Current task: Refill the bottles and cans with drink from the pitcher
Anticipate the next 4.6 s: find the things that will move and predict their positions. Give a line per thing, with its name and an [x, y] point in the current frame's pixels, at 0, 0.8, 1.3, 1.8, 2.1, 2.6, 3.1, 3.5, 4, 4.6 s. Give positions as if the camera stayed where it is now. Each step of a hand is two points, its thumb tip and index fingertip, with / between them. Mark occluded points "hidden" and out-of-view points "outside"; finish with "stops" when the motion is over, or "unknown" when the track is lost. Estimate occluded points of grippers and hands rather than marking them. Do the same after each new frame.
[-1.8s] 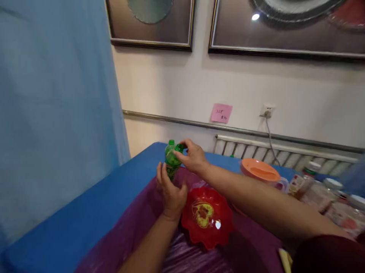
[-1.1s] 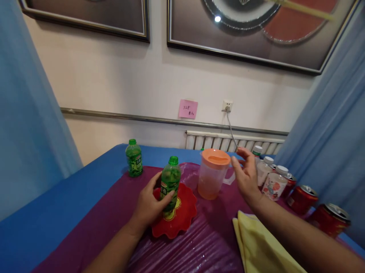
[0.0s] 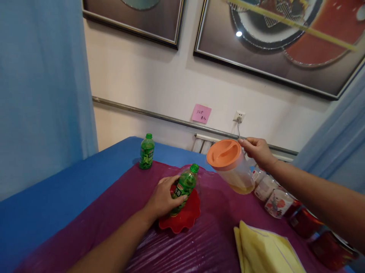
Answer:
clear pitcher with orange lid: [232, 166] [226, 160] stops
right hand: [237, 140]/[249, 151] [226, 134]/[245, 140] [224, 136]/[243, 141] stops

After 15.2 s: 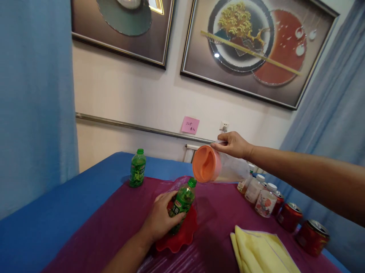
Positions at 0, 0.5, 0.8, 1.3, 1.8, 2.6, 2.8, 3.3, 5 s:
clear pitcher with orange lid: [220, 165] [220, 164] [220, 165] [220, 164] [220, 164] [220, 164] [220, 164] [219, 164] [221, 186]
left hand: [181, 213]/[180, 192] [182, 213]/[180, 192] [181, 213]/[180, 192] [181, 213]/[180, 192] [181, 213]/[180, 192] [181, 213]/[179, 192] [181, 213]/[179, 192] [181, 214]/[179, 192] [180, 203]/[173, 187]
right hand: [211, 146]/[228, 145] [211, 145]/[227, 145] [210, 145]/[227, 145] [211, 146]/[227, 146] [211, 146]/[227, 146] [211, 146]/[227, 146] [211, 146]/[227, 146] [210, 146]/[227, 145] [237, 170]/[239, 182]

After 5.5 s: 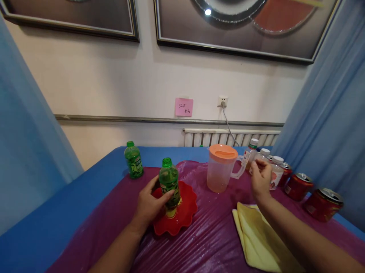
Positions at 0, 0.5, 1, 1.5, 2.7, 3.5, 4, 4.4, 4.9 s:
green plastic bottle: [169, 187] [162, 180] [177, 187] [287, 181] [286, 187] stops
green plastic bottle: [133, 161] [133, 161] [133, 161] [133, 161] [133, 161] [131, 162] [133, 156] [167, 179] [172, 189]
left hand: [172, 190]/[163, 175] [166, 186]/[158, 175] [175, 199]/[168, 179] [171, 186]/[167, 177] [140, 178]/[136, 175] [139, 166]/[127, 165] [146, 159]/[137, 160] [173, 183]/[166, 175] [175, 193]/[171, 183]
right hand: [250, 163]/[252, 163] [203, 220]/[199, 207] [172, 208]/[175, 184] [275, 185]/[288, 183] unknown

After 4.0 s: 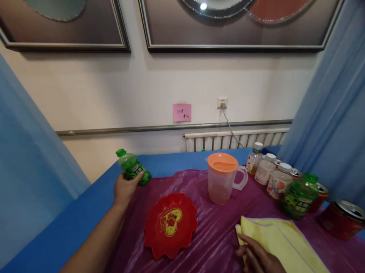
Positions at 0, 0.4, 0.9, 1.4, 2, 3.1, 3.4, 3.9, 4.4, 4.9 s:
green plastic bottle: [133, 168] [168, 191] [171, 202] [171, 203] [172, 206] [171, 208] stops
clear pitcher with orange lid: [221, 179] [221, 179] [221, 179] [216, 175] [202, 166] [194, 166] stops
left hand: [144, 173]/[136, 174] [171, 199]/[165, 189] [174, 210]/[170, 197] [172, 211]/[168, 194] [171, 219]/[170, 200] [171, 221]/[170, 203] stops

